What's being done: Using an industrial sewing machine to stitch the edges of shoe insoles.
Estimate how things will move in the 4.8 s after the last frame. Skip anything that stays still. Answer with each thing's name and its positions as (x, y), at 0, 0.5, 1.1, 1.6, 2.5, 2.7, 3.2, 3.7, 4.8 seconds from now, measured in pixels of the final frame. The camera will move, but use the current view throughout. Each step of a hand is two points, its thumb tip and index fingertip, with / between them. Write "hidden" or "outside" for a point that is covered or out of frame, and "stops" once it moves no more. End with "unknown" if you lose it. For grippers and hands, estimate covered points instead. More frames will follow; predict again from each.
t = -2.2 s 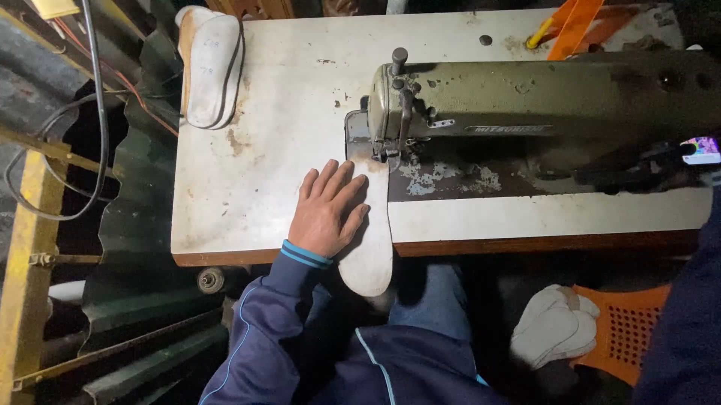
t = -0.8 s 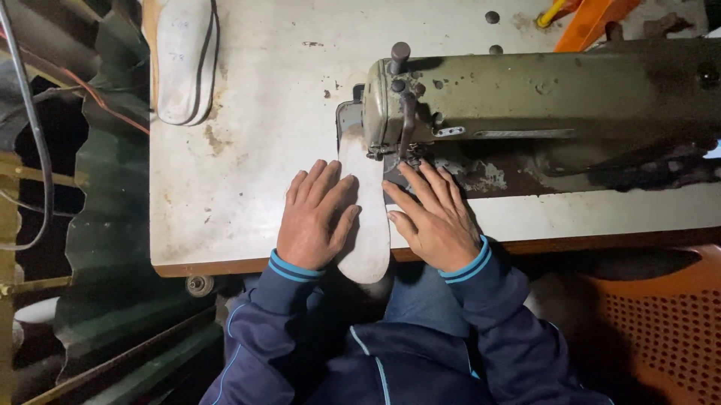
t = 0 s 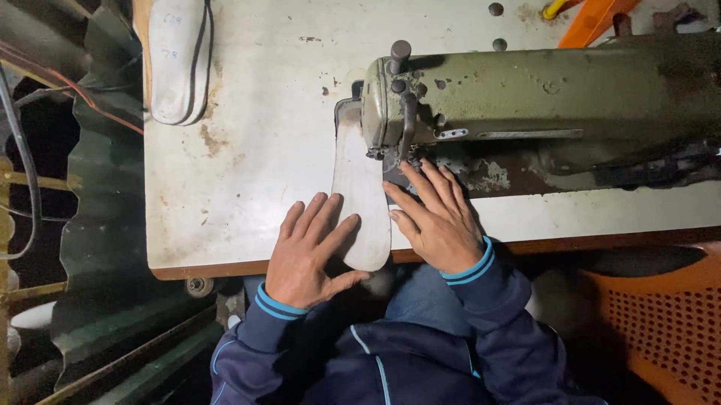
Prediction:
white shoe insole with a brown-stained heel: (360, 191) (359, 185) (359, 174) (358, 165) (353, 146) (352, 140) (349, 133) (347, 124) (335, 113)
left hand: (370, 280)/(357, 216) (370, 265)/(358, 211) (367, 253)/(357, 204) (362, 242)/(352, 193) (355, 221)/(342, 175) (355, 217)/(343, 171) (358, 207)/(342, 162) (358, 198)/(346, 155) (348, 186)/(339, 146)

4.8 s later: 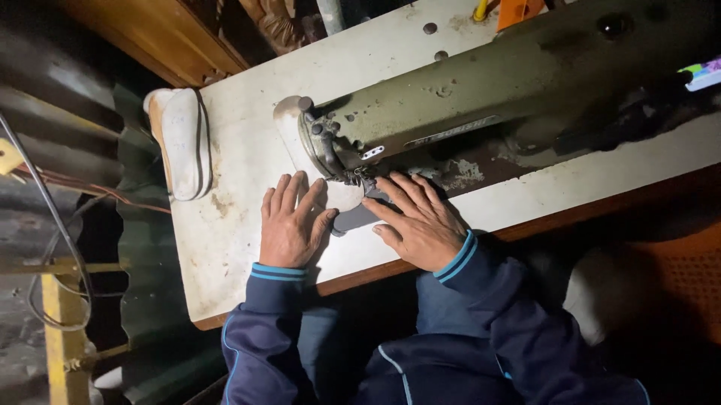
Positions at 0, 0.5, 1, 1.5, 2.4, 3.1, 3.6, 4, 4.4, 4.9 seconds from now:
white shoe insole with a brown-stained heel: (309, 155) (302, 166) (301, 183) (299, 209) (311, 218) (322, 229) (330, 234) (335, 235) (340, 232) (345, 230)
left hand: (335, 214)/(321, 181) (328, 217)/(311, 189) (332, 228)/(313, 203) (345, 247)/(325, 220) (319, 254)/(294, 227) (319, 282)/(295, 264) (332, 303)/(315, 281) (340, 309)/(328, 284) (345, 310)/(341, 288) (346, 304)/(350, 287)

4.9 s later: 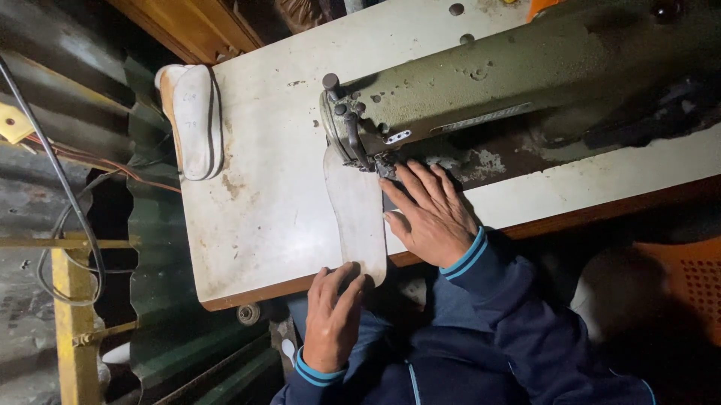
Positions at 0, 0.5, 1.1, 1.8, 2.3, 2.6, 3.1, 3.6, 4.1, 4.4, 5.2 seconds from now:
white shoe insole with a brown-stained heel: (359, 218) (359, 214) (360, 206) (359, 198) (359, 194) (360, 189) (357, 182) (356, 177) (352, 171) (350, 169) (344, 155)
left hand: (357, 293)/(362, 276) (365, 287)/(361, 268) (367, 278)/(363, 255) (363, 274)/(358, 244) (364, 267)/(357, 241) (368, 257)/(359, 234) (368, 247)/(359, 226) (372, 238)/(362, 217) (371, 229)/(362, 208) (369, 224)/(360, 203) (365, 213)/(356, 192)

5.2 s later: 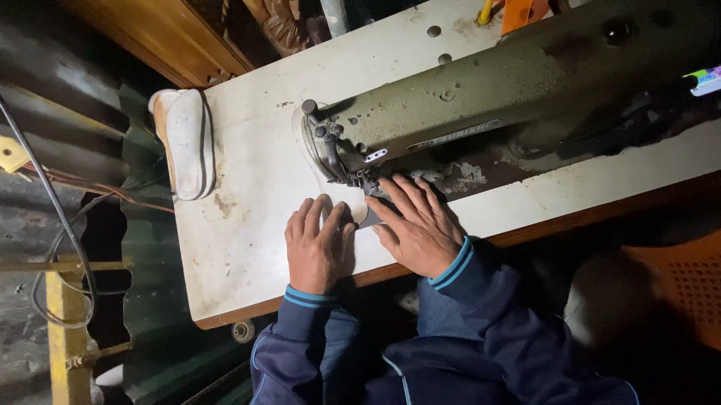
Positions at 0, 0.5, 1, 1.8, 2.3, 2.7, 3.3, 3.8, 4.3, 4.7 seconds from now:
white shoe insole with a brown-stained heel: (330, 171) (330, 162) (323, 156) (305, 168) (298, 187) (298, 197) (319, 223) (353, 242) (360, 239) (357, 233)
left hand: (352, 226)/(342, 206) (350, 218)/(338, 195) (327, 198)/(324, 184) (318, 197)/(313, 177) (318, 210)/(310, 189) (322, 227)/(313, 204) (336, 247)/(326, 232) (364, 267)/(358, 250) (393, 311)/(371, 268) (385, 301)/(368, 265)

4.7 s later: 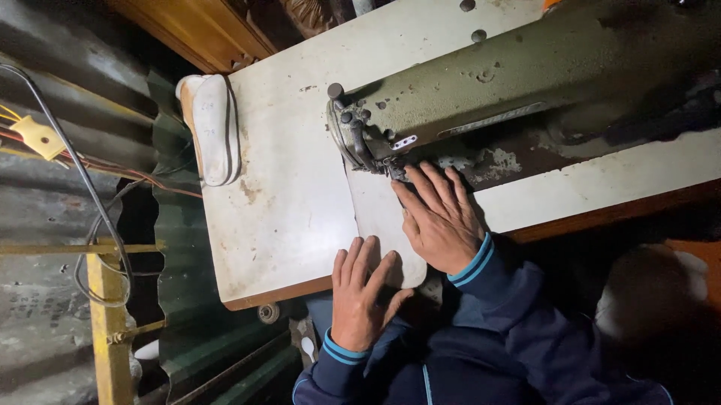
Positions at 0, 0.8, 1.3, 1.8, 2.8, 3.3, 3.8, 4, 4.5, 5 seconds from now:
white shoe insole with a brown-stained heel: (383, 220) (378, 209) (374, 201) (372, 193) (368, 176) (366, 169) (364, 162) (363, 157) (361, 146) (358, 137)
left hand: (410, 290)/(394, 253) (400, 278)/(385, 242) (396, 270)/(379, 231) (392, 262)/(375, 222) (385, 245)/(366, 200) (385, 235)/(363, 189) (384, 226)/(359, 180) (382, 221)/(357, 175) (379, 217)/(353, 166) (349, 170)/(345, 147)

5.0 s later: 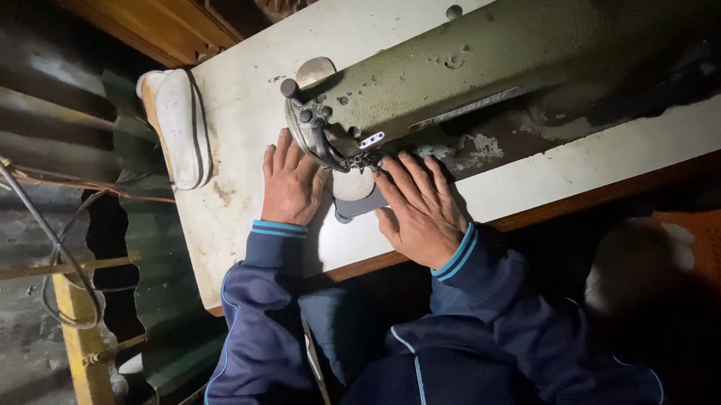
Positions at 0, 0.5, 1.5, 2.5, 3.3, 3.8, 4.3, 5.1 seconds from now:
white shoe insole with a brown-stained heel: (335, 132) (328, 126) (306, 183) (362, 220) (368, 216) (366, 213) (365, 207) (363, 198)
left hand: (327, 167)/(322, 142) (328, 151)/(317, 118) (319, 202)/(296, 180) (382, 292)/(370, 269) (386, 290)/(372, 265) (384, 282)/(368, 254) (385, 274)/(367, 244) (384, 265)/(366, 235)
right hand: (378, 210)/(375, 174) (381, 209)/(374, 174) (382, 211)/(377, 176) (394, 203)/(382, 176) stops

